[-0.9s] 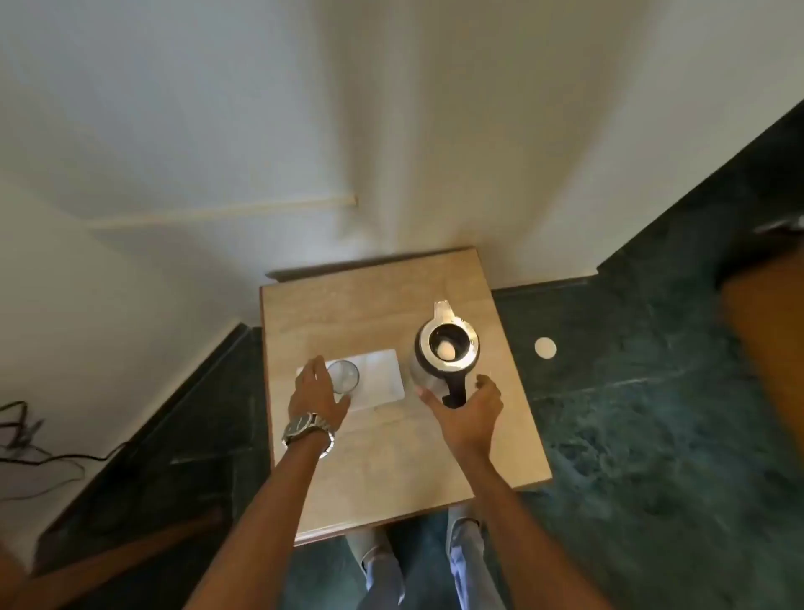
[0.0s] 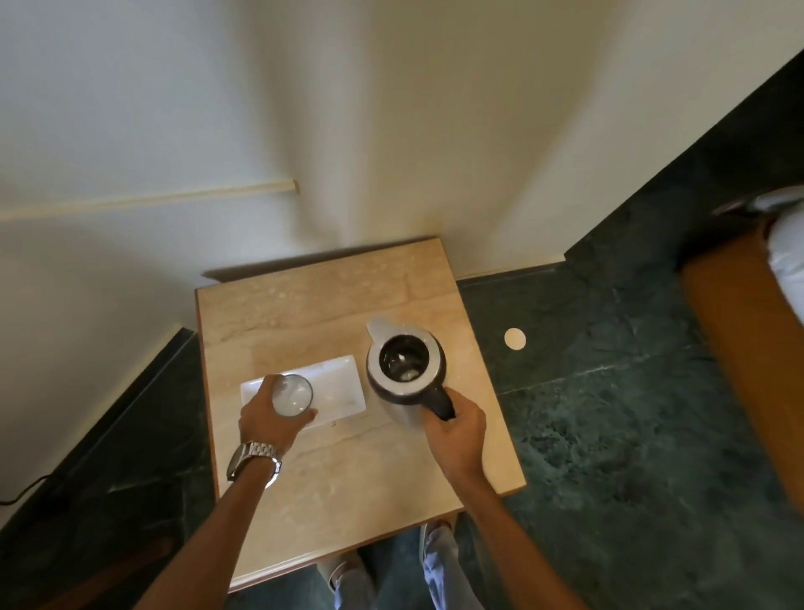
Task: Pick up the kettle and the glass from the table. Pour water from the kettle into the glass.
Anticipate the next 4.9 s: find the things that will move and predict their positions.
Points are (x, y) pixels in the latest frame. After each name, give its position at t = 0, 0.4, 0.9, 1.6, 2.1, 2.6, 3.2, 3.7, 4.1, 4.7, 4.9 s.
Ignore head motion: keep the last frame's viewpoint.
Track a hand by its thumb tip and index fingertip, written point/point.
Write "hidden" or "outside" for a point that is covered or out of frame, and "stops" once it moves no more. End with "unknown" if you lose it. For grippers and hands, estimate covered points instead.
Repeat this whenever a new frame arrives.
steel kettle with black handle: (404, 374) (423, 438) (410, 481) (437, 535) (444, 539) (460, 530) (473, 548) (484, 564) (497, 587) outside outside
clear drinking glass: (291, 396) (280, 414) (210, 453) (210, 488) (215, 492) (221, 507) (226, 533) (230, 543) (235, 559) (236, 578) (238, 579)
left hand: (320, 412)/(288, 383) (317, 455)/(281, 392) (263, 510)/(205, 405) (264, 548)/(206, 432) (268, 560)/(209, 441) (278, 569)/(220, 452) (288, 595)/(228, 476) outside/(232, 488) outside/(235, 504) outside/(237, 519) outside/(242, 522)
right hand: (423, 404)/(427, 414) (471, 455)/(485, 470) (458, 467)/(470, 479) (430, 482)/(482, 515) (407, 492)/(443, 529) (413, 493)/(425, 493) (409, 519)/(413, 488) (417, 547)/(412, 497) (427, 569)/(418, 503) (425, 600)/(416, 527) (432, 605)/(422, 530)

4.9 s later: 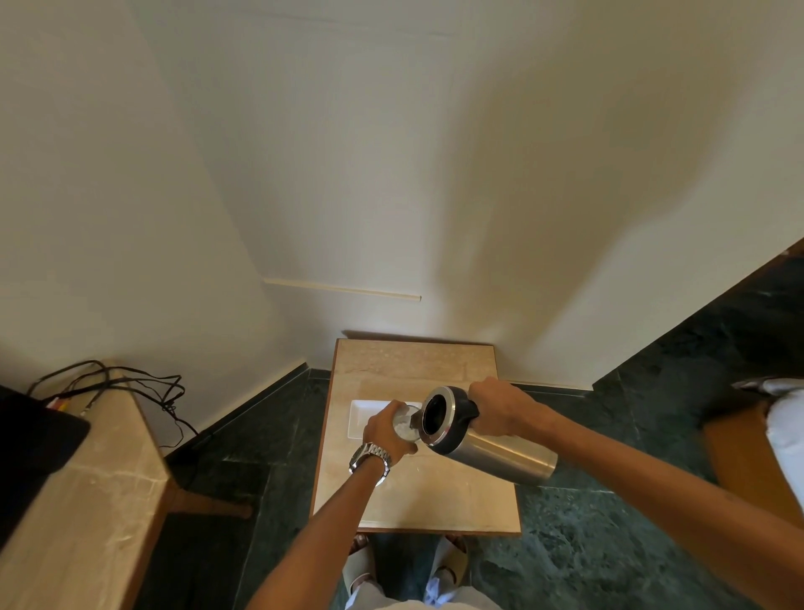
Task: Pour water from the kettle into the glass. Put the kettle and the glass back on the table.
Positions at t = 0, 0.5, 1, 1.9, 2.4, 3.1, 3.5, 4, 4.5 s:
steel kettle with black handle: (486, 436) (489, 438) (490, 439) (491, 440) (489, 434) (468, 393) (459, 391) (458, 396) (449, 399)
clear drinking glass: (406, 423) (408, 424) (409, 425) (412, 426) (411, 415) (384, 403) (384, 404) (391, 408) (381, 409)
left hand: (424, 445)/(408, 409) (426, 449)/(411, 411) (427, 450)/(411, 411) (428, 451)/(414, 412) (429, 438)/(409, 402) (401, 420)/(384, 394) (398, 418)/(383, 395) (406, 422)/(391, 401) (398, 421)/(379, 402)
right hand: (467, 420)/(467, 408) (469, 421)/(468, 408) (471, 423)/(469, 409) (473, 424)/(470, 408) (490, 417)/(499, 419) (473, 407)/(475, 414) (460, 406)/(459, 411) (460, 417)/(460, 421) (447, 422)/(446, 423)

